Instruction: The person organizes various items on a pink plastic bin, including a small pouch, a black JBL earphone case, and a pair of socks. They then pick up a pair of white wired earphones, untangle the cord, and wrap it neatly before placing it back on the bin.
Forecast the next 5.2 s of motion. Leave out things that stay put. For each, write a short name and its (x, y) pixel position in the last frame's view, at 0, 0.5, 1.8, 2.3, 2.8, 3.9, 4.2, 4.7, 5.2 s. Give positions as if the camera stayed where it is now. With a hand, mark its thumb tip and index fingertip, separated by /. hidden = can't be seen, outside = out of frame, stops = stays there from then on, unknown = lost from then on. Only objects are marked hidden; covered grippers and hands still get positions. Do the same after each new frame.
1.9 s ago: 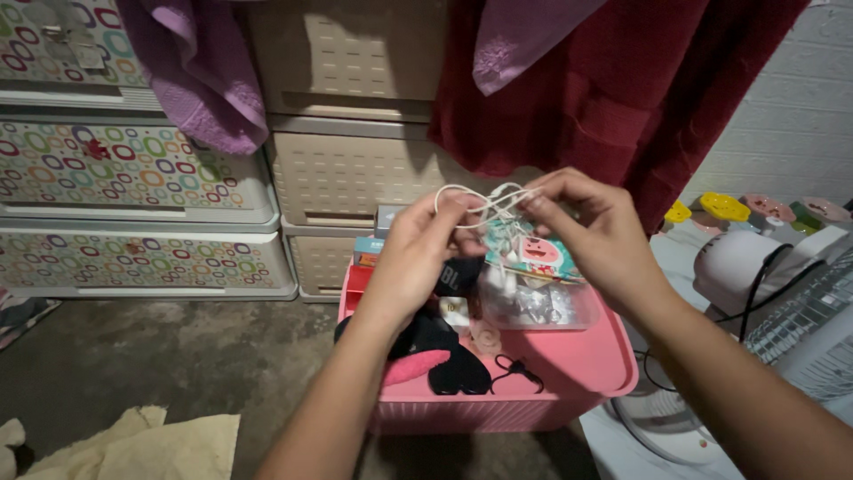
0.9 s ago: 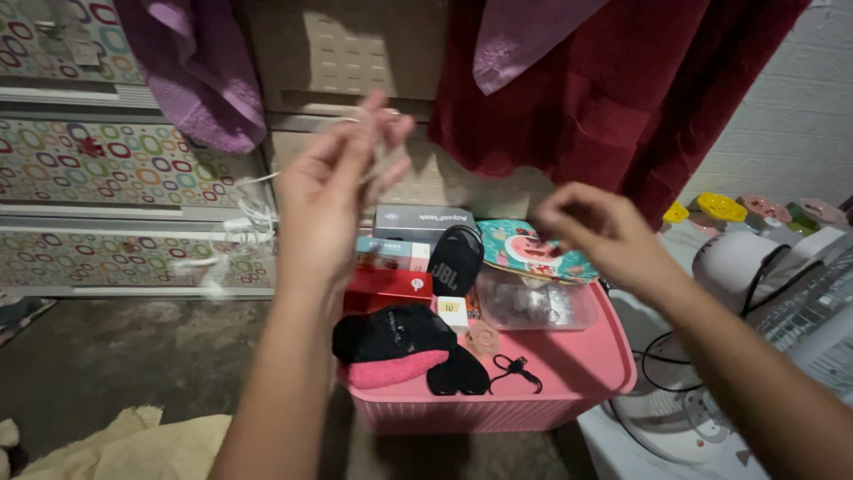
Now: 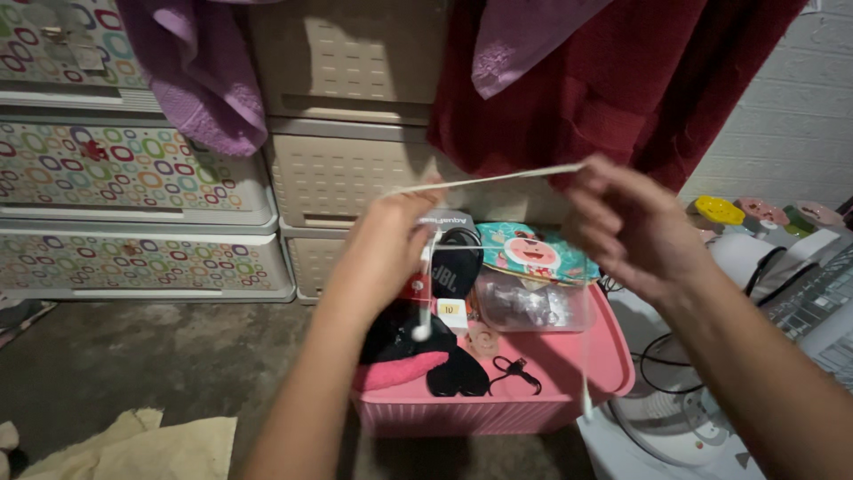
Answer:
white wired earphones: (453, 213) (454, 246) (520, 234) (475, 225) (472, 273) (460, 235) (472, 253) (493, 281) (494, 271)
left hand: (431, 229)/(443, 191) (459, 195)/(465, 224) (495, 213)/(499, 207) (453, 175)/(454, 178) (456, 178)/(451, 181) (387, 175)/(401, 186) (442, 192)/(458, 192) (477, 217)/(493, 165) (487, 244)/(489, 232)
right hand: (593, 165)/(588, 189) (540, 215)/(521, 187) (535, 236)/(523, 216) (538, 221)/(524, 227) (495, 266)/(499, 244) (573, 205)/(573, 217) (547, 208)/(530, 202) (508, 252)/(489, 214) (519, 243)/(512, 245)

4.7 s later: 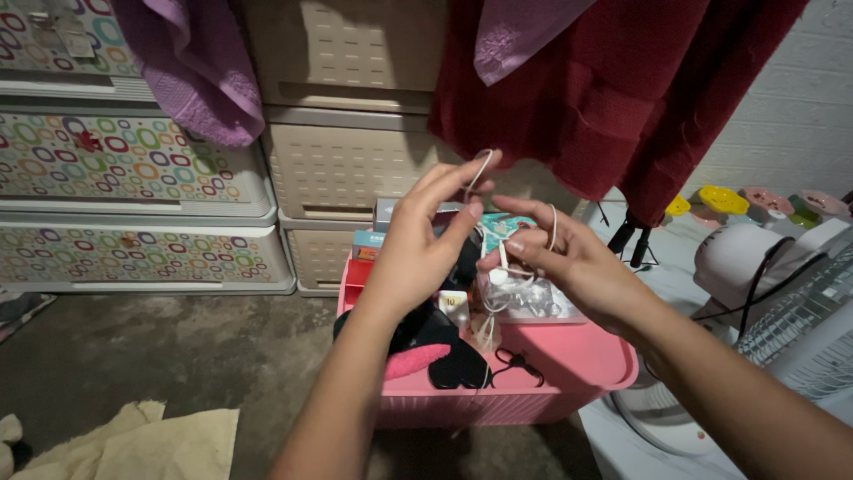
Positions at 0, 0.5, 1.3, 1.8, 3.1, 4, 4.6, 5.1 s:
white wired earphones: (496, 273) (496, 264) (484, 260) (491, 250) (474, 286) (455, 209) (474, 245) (458, 169)
left hand: (479, 208)/(496, 154) (489, 236)/(491, 223) (467, 194)/(468, 202) (471, 195)/(485, 207) (474, 181)/(505, 192) (352, 148)/(326, 111) (422, 185)/(426, 193) (394, 155)/(406, 158)
right hand: (511, 244)/(491, 205) (522, 235)/(515, 237) (507, 276)/(499, 275) (524, 249)/(531, 239) (512, 268)/(509, 209) (529, 225)/(545, 267) (564, 185)/(531, 212) (551, 214)/(563, 252)

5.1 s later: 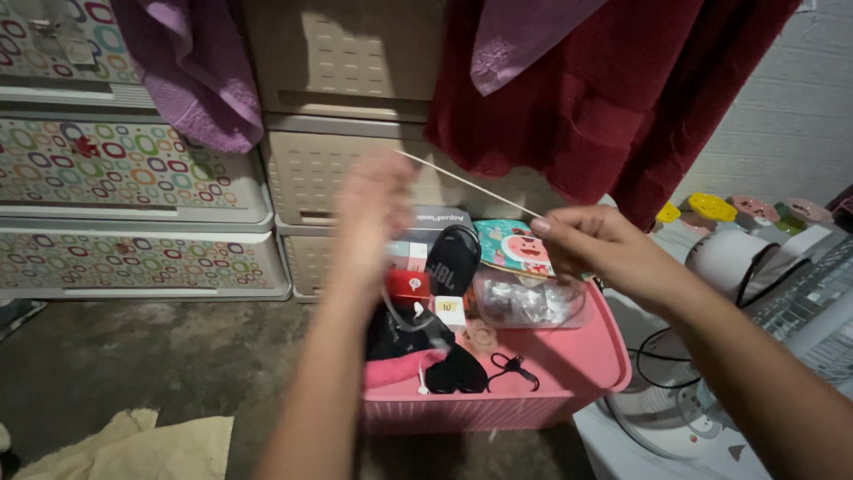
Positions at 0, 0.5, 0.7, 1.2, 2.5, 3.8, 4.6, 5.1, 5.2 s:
white wired earphones: (453, 180) (357, 173) (342, 163) (378, 186) (415, 192) (478, 308) (490, 263) (455, 274) (455, 284)
left hand: (392, 167)/(403, 169) (128, 117)/(165, 92) (123, 106)/(157, 75) (89, 108)/(114, 85) (370, 152)/(384, 149) (489, 173)/(513, 166) (528, 148)/(526, 139) (390, 160)/(381, 151) (371, 164)/(364, 154)
right hand: (543, 224)/(555, 261) (558, 263)/(548, 263) (561, 269)/(545, 259) (579, 238)/(562, 247) (543, 283)/(554, 288) (534, 382)/(514, 391) (491, 238)/(467, 256) (519, 312)/(523, 345) (522, 325)/(525, 355)

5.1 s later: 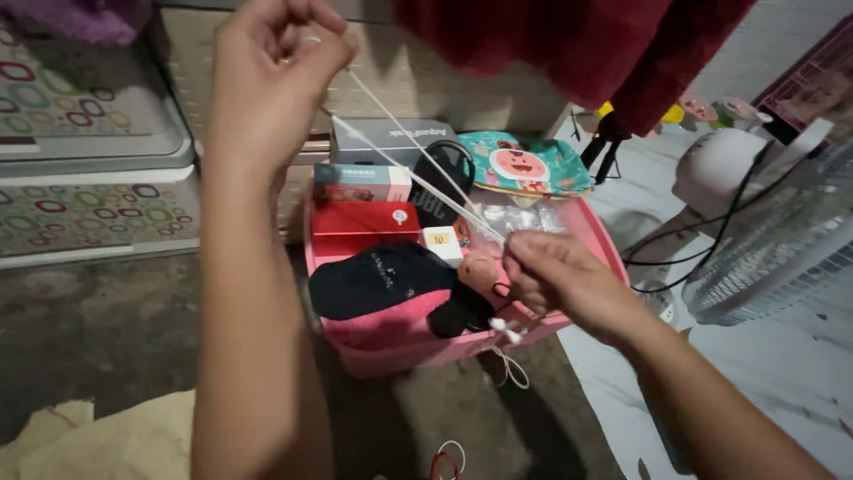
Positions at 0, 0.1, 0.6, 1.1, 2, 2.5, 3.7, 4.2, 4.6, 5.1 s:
white wired earphones: (446, 203) (446, 215) (436, 224) (442, 300) (530, 44) (559, 27) (425, 81) (391, 103) (363, 134) (383, 163)
left hand: (345, 42)/(330, 26) (316, 49)/(304, 33) outside/(229, 19) (545, 115)/(571, 87) (385, 130)/(382, 168) (398, 190)/(420, 202) (274, 77)/(318, 105) (280, 83)/(296, 80) (268, 74)/(290, 33) (308, 69)/(329, 40)
right hand: (519, 240)/(525, 277) (521, 254)/(524, 287) (543, 274)/(529, 300) (537, 355)/(505, 293) outside outside (782, 78)/(738, 121) (770, 124)/(737, 163) (648, 285)/(627, 296) (575, 348)/(562, 340)

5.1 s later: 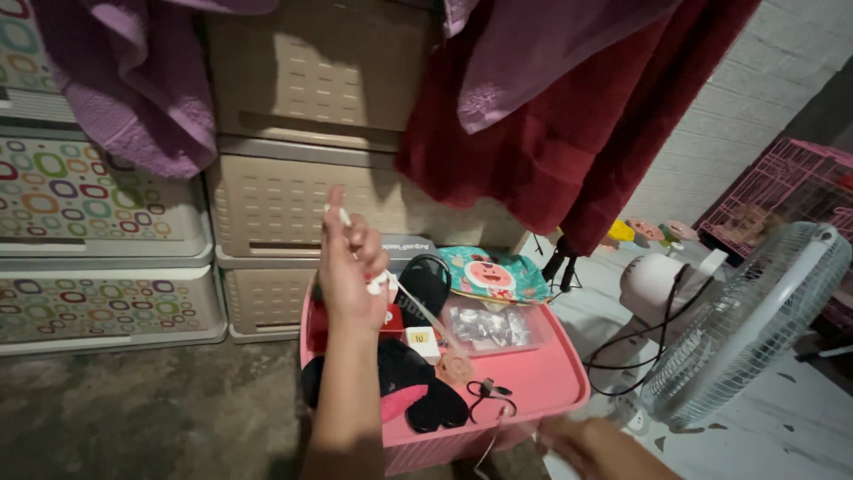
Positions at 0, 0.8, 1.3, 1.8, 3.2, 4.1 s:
white wired earphones: (380, 277) (607, 354) (550, 337) (480, 307) (573, 345) (596, 348)
left hand: (331, 213)/(347, 192) (618, 366)/(642, 382) (534, 281)/(571, 264) (480, 255)/(480, 216) (581, 305)/(610, 282) (614, 361)/(625, 359)
right hand: (544, 444)/(533, 436) (665, 319)/(643, 336) (591, 365)/(579, 380) (536, 470)/(540, 466) (607, 370)/(592, 362) (633, 337)/(631, 353)

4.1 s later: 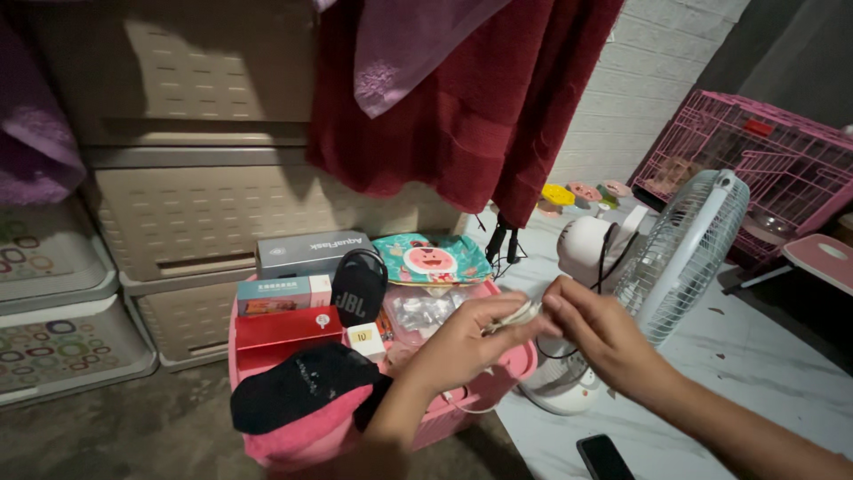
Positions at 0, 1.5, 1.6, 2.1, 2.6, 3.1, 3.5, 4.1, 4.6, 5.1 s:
white wired earphones: (520, 317) (502, 293) (501, 290) (496, 305) (495, 311) (465, 301) (513, 285) (502, 271) (405, 260) (518, 273)
left hand: (535, 327)/(547, 324) (522, 343)/(495, 216) (513, 349)/(499, 217) (498, 272)/(487, 218) (488, 269)/(478, 223) (453, 259)/(447, 222) (527, 315)/(533, 239) (515, 289)/(525, 248) (409, 239)/(422, 217) (536, 283)/(553, 263)
right hand: (552, 300)/(553, 317) (519, 310)/(493, 314) (511, 323)/(489, 304) (511, 336)/(508, 355) (521, 322)/(515, 331) (499, 346)/(487, 326) (537, 294)/(525, 270) (537, 312)/(515, 272) (475, 397)/(470, 417) (561, 274)/(545, 294)

